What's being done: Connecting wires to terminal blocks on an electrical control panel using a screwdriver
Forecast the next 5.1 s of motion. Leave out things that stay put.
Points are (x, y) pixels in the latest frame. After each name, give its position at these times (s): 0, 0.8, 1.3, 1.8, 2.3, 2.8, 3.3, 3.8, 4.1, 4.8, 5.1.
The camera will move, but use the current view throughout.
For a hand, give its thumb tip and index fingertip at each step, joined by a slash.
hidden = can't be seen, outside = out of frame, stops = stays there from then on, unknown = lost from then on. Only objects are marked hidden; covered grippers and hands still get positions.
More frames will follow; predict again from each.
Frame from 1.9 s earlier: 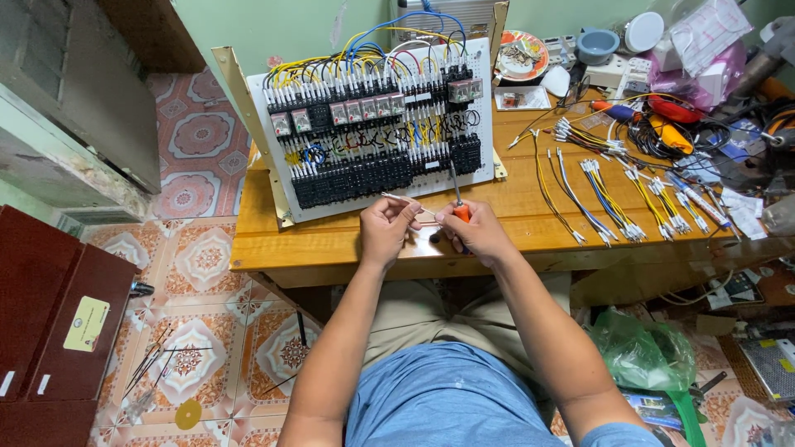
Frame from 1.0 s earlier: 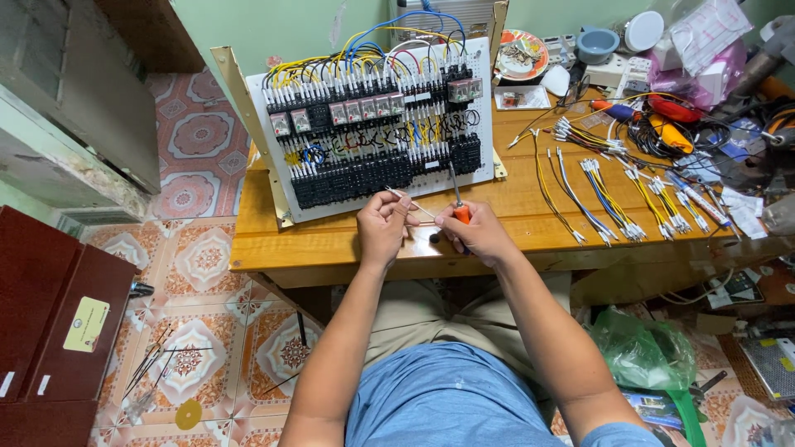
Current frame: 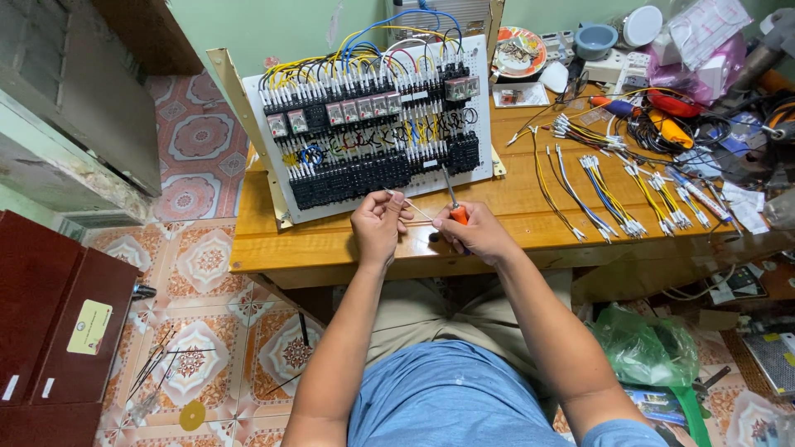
orange and blue screwdriver: (457, 212) (459, 213) (464, 211) (460, 213) (467, 211) (463, 211) (460, 211) (460, 211) (461, 210) (463, 218) (494, 214)
short wire with white sleeves: (416, 209) (417, 210) (418, 209) (417, 212) (416, 207) (415, 208) (415, 208) (415, 209) (414, 207) (415, 211) (432, 201)
left hand: (398, 192)/(398, 194) (400, 194)/(396, 196) (413, 201)/(405, 198) (414, 202)/(408, 203) (409, 199)/(404, 199) (422, 210)/(408, 199) (423, 210)/(407, 199) (422, 210)/(407, 199) (419, 208)/(406, 201) stops
right hand: (434, 225)/(437, 225) (437, 224)/(440, 225) (438, 222)/(441, 222) (436, 226)/(440, 226) (441, 221)/(443, 220) (440, 225)/(441, 223) (438, 223)/(440, 222) (437, 225)/(438, 224) (437, 223)/(439, 221) (440, 230)/(442, 227) (472, 228)/(472, 225)

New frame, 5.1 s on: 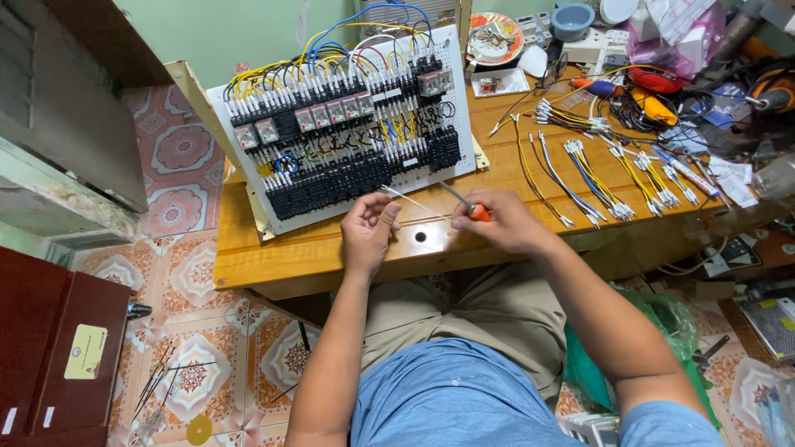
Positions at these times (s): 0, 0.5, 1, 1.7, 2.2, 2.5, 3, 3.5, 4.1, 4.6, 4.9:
orange and blue screwdriver: (477, 211) (635, 113) (618, 105) (611, 87) (493, 130) (358, 137) (257, 151) (256, 183) hidden hidden hidden
short wire with white sleeves: (414, 202) (603, 122) hidden hidden hidden hidden hidden hidden hidden hidden hidden
left hand: (398, 204)/(391, 198) (397, 204)/(396, 206) (397, 204)/(397, 206) (396, 204)/(396, 208) (328, 192)/(324, 187) (231, 173)/(221, 167) (270, 170)/(265, 174) (275, 171)/(268, 177) (282, 178)/(270, 174) (293, 203)/(275, 199) (288, 218)/(265, 213)
right hand: (456, 226)/(456, 223) (611, 125)/(614, 121) (598, 121)/(603, 114) (617, 110)/(615, 77) (489, 127)/(500, 113) (365, 138)/(366, 120) (259, 151)/(256, 144) (252, 170)/(250, 167) (235, 171)/(211, 174) (248, 163)/(227, 151) (240, 158)/(218, 149)

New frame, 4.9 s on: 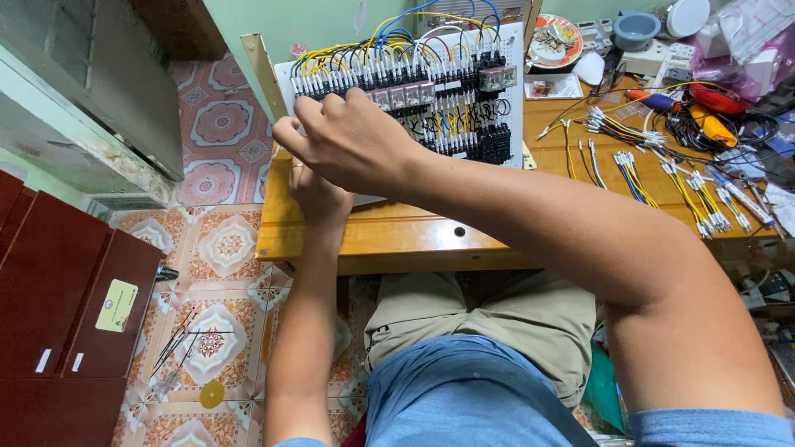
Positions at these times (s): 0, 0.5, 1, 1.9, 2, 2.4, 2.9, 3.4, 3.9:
blue panel wire with white sleeve: hidden hidden hidden (322, 158) (320, 156) (320, 156) (319, 156) (321, 153) (299, 161)
left hand: (336, 202)/(316, 194) (341, 156)/(312, 143) (340, 145)/(301, 127) (330, 152)/(321, 147) (332, 149)/(322, 148) (322, 154)/(320, 146) (335, 152)/(322, 146) (340, 149)/(325, 142) (314, 152)/(289, 147)
right hand: (316, 137)/(297, 127) (313, 141)/(303, 133) (312, 134)/(304, 130) (327, 154)/(330, 144) (331, 161)/(339, 146) (330, 168)/(320, 154) (331, 207)/(320, 203) (329, 211)/(314, 204) (330, 196)/(310, 187)

